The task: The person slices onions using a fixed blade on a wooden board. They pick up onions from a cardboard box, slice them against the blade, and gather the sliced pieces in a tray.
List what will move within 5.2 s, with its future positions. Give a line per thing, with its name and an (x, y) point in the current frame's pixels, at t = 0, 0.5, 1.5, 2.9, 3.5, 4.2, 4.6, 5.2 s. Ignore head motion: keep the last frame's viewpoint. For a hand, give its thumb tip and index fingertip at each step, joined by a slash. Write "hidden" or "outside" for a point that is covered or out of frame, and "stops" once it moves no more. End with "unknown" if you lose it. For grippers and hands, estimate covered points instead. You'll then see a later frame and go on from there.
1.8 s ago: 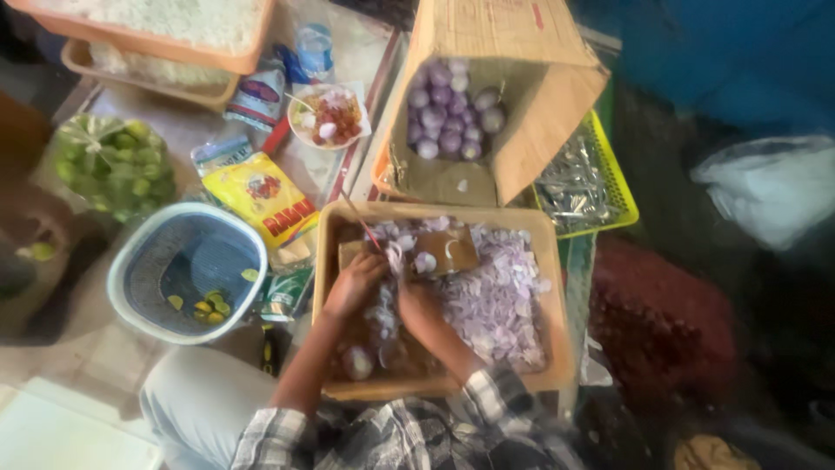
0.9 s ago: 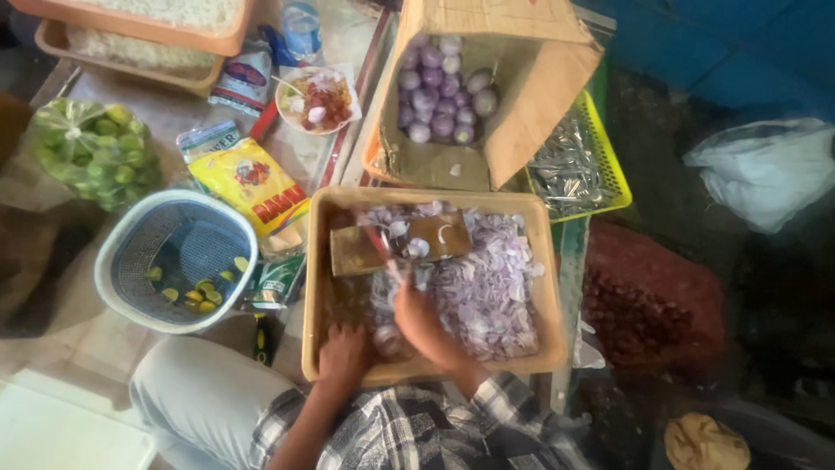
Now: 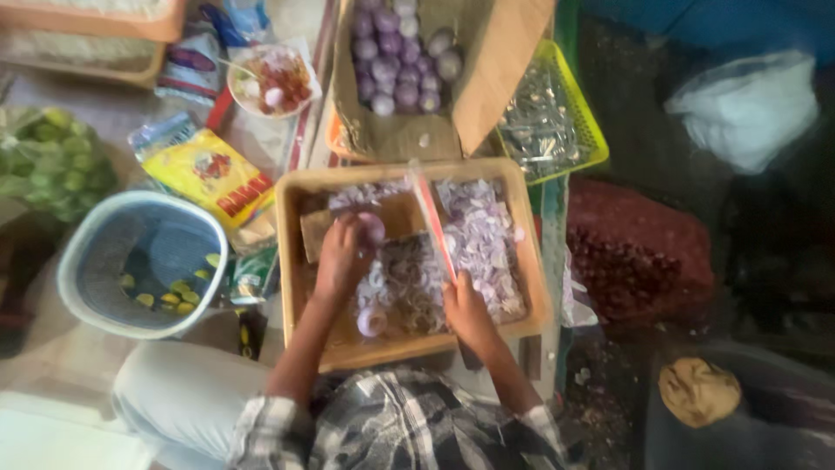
long knife with red-edged blade: (437, 235) (370, 224) (384, 229) (575, 321) (520, 298) (403, 269) (405, 274) (446, 272)
peeled red onion half: (368, 231) (362, 229) (376, 275) (383, 246) (369, 264) (383, 309) (395, 335) (433, 344)
left hand: (371, 244)/(365, 220) (364, 241)/(369, 223) (352, 257)/(374, 259) (378, 215)/(375, 216) (384, 277)/(377, 268) (373, 295)/(392, 286) (364, 325)/(402, 318) (425, 335)/(435, 326)
right hand: (445, 288)/(449, 290) (408, 287)/(407, 262) (401, 295)/(407, 294) (537, 371)/(556, 365) (500, 364)/(514, 371) (422, 341)/(431, 350) (419, 348)/(422, 352) (447, 334)/(436, 339)

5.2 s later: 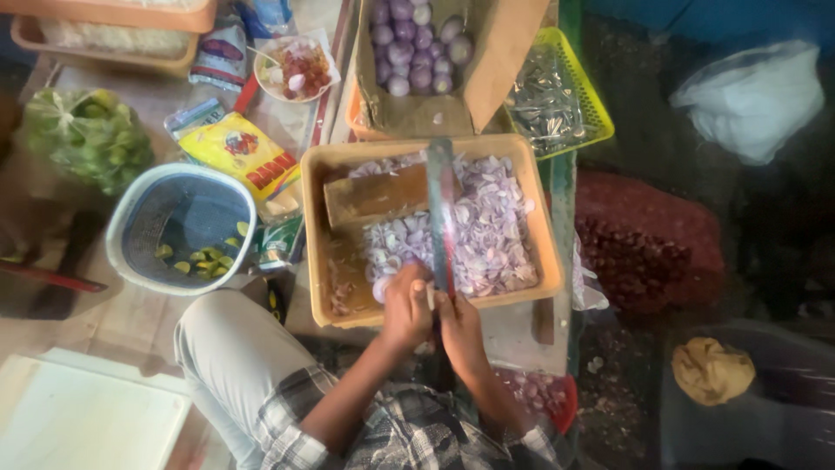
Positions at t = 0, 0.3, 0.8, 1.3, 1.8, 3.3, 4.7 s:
long knife with red-edged blade: (442, 235) (479, 245) (523, 254) (387, 190) (388, 182) (383, 167) (364, 172)
peeled red onion half: (425, 295) (442, 287) (385, 200) (383, 190) (383, 194) (386, 187) (370, 194)
left hand: (417, 283)/(429, 282) (416, 259)/(446, 282) (394, 213)/(394, 190) (382, 202)/(386, 199) (382, 204)/(387, 205) (383, 207)/(391, 201) (373, 217)/(373, 206)
right hand: (442, 294)/(432, 300) (469, 302)/(469, 291) (513, 286)/(518, 279) (398, 235)/(399, 217) (402, 223)/(402, 209) (389, 213)/(400, 201) (402, 226)/(401, 205)

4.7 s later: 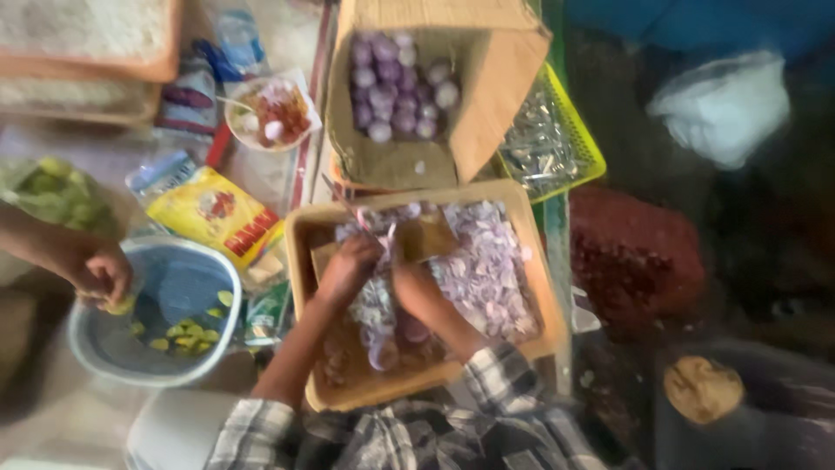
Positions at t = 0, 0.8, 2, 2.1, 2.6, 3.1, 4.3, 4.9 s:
long knife with red-edged blade: (367, 227) (373, 238) (374, 237) (374, 237) (373, 237) (375, 237) (498, 242) (454, 246)
peeled red onion half: (414, 328) (414, 328) (414, 328) (414, 328) (414, 328) (414, 328) (414, 328) (388, 278)
left hand: (379, 274)/(378, 262) (381, 277)/(383, 261) (367, 271)/(380, 258) (365, 269)/(380, 255) (367, 274)/(381, 260) (367, 274)/(380, 262) (378, 321)/(375, 311) (380, 280)/(392, 275)
right hand: (410, 280)/(407, 257) (402, 278)/(400, 253) (405, 284)/(406, 257) (403, 284)/(404, 260) (401, 281)/(402, 250) (400, 287)/(403, 262) (494, 289)/(500, 285) (462, 302)/(467, 297)

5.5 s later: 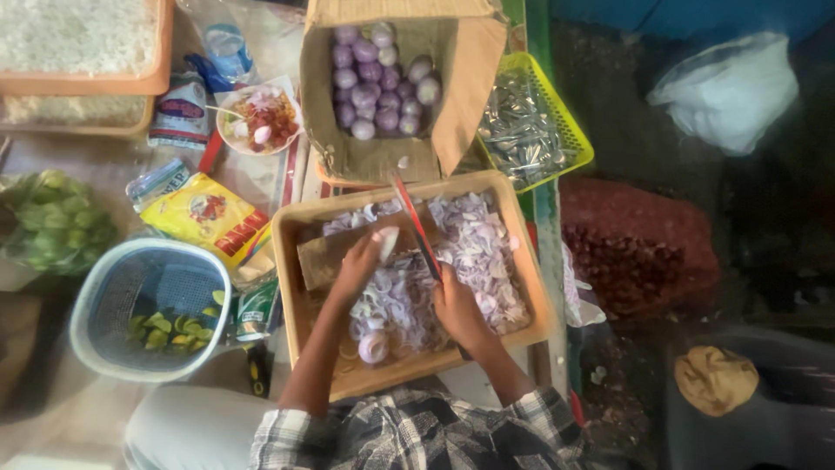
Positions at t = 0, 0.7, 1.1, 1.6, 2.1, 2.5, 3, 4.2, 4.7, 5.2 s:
long knife with red-edged blade: (421, 235) (403, 232) (410, 233) (405, 235) (401, 233) (401, 234) (393, 231) (381, 232) (377, 228) (365, 219)
left hand: (378, 241)/(383, 234) (387, 254)/(399, 241) (392, 244)/(398, 241) (389, 247)/(395, 243) (391, 251)/(398, 242) (385, 251)/(395, 244) (387, 259)/(392, 248) (378, 270)/(379, 259) (381, 271)/(381, 257) (379, 266)/(378, 248)
right hand: (439, 285)/(440, 267) (412, 265)/(414, 234) (419, 264)/(420, 239) (418, 261)/(408, 245) (414, 268)/(412, 241) (416, 273)/(415, 235) (405, 267)/(407, 237) (407, 274)/(406, 248) (403, 274)/(400, 245) (400, 261)/(397, 252)

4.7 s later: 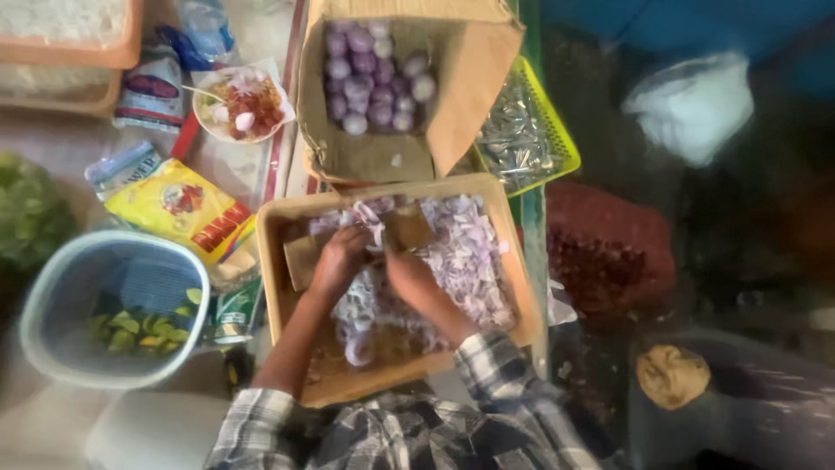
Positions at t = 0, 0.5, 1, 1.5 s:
left hand: (371, 269)/(372, 255) (370, 264)/(369, 246) (369, 260)/(369, 240) (364, 260)/(370, 238)

